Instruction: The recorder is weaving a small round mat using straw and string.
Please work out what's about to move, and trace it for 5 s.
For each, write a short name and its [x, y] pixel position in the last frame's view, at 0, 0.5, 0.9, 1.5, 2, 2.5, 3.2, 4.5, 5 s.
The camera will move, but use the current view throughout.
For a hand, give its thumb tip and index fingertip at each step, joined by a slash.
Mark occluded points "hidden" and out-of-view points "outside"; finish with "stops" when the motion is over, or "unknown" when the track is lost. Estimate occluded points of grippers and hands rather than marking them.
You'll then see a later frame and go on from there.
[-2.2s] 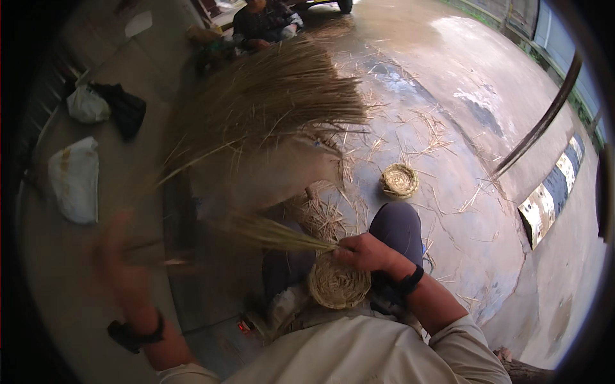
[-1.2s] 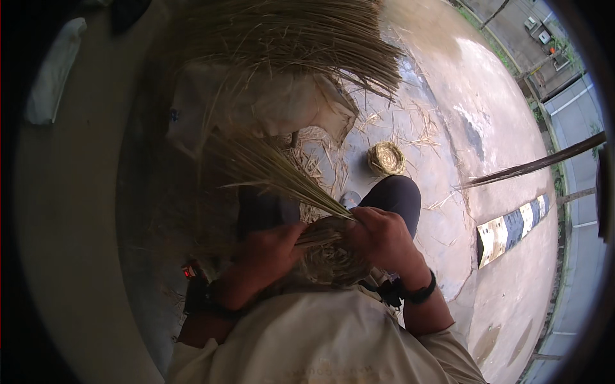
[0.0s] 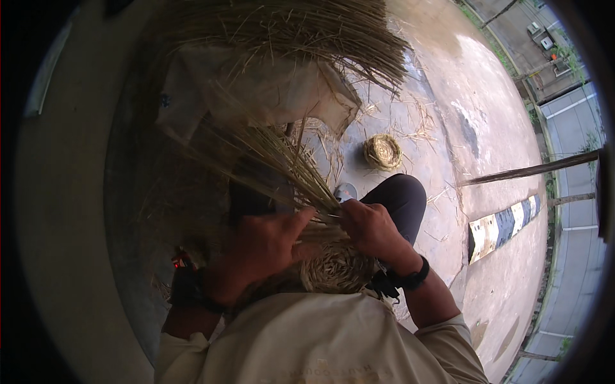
partly woven round straw mat: [336, 265] [333, 264] [333, 265] [336, 272] [335, 270] [339, 265] [339, 255] [320, 223] [336, 223]
bunch of straw strands: [286, 171] [272, 188] [261, 195] [258, 210] [247, 217] hidden hidden hidden hidden
needle with thin string: hidden hidden hidden hidden hidden hidden hidden [319, 245] [310, 215]
left hand: [311, 242]/[310, 212] [295, 229]/[296, 215] [307, 233]/[307, 218] [303, 283]/[305, 257] [315, 244]/[310, 226] [310, 244]/[308, 236] [317, 247]/[317, 228] [285, 215]/[278, 202] [297, 227]/[294, 213]
right hand: [340, 221]/[345, 218] [338, 216]/[337, 224] [331, 224]/[328, 227] [328, 235]/[332, 222] [335, 246]/[337, 228] [355, 226]/[352, 222] [316, 320]/[299, 314] [323, 256]/[325, 247] [311, 234]/[308, 228]

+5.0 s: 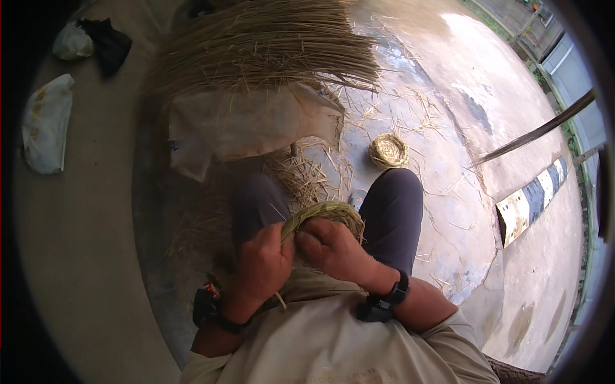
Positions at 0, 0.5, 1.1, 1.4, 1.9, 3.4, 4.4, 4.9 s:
partly woven round straw mat: [324, 228] [315, 229] [325, 248] [249, 229] [184, 242] [300, 278] [305, 278] [305, 262]
needle with thin string: [293, 224] [276, 193] [288, 212] [374, 198] [367, 195] [327, 243] [313, 239] [258, 342]
left hand: [287, 236]/[284, 225] [282, 230]/[281, 212] [300, 249]/[303, 236] [214, 225]/[215, 209] [159, 231]/[154, 233] [286, 252]/[289, 240] [278, 266]/[275, 255] [274, 262]/[273, 243]
right hand: [300, 241]/[298, 236] [313, 246]/[316, 243] [307, 207]/[309, 201] [492, 154]/[480, 130] [538, 173]/[537, 159] [328, 243]/[326, 251] [321, 248]/[329, 245] [272, 331]/[253, 323]

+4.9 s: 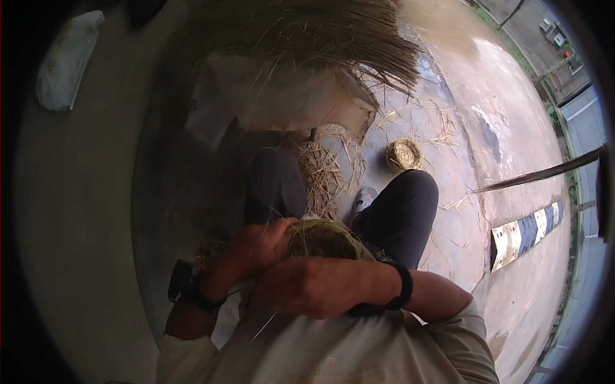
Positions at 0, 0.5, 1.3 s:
partly woven round straw mat: [322, 246] [297, 240] [308, 228]
needle with thin string: [266, 324] [363, 219] [305, 238]
left hand: [290, 241]/[292, 221] [268, 225]/[262, 219] [275, 220]/[270, 213]
right hand: [283, 313]/[263, 303] [404, 230]/[387, 215] [319, 255]/[317, 244]

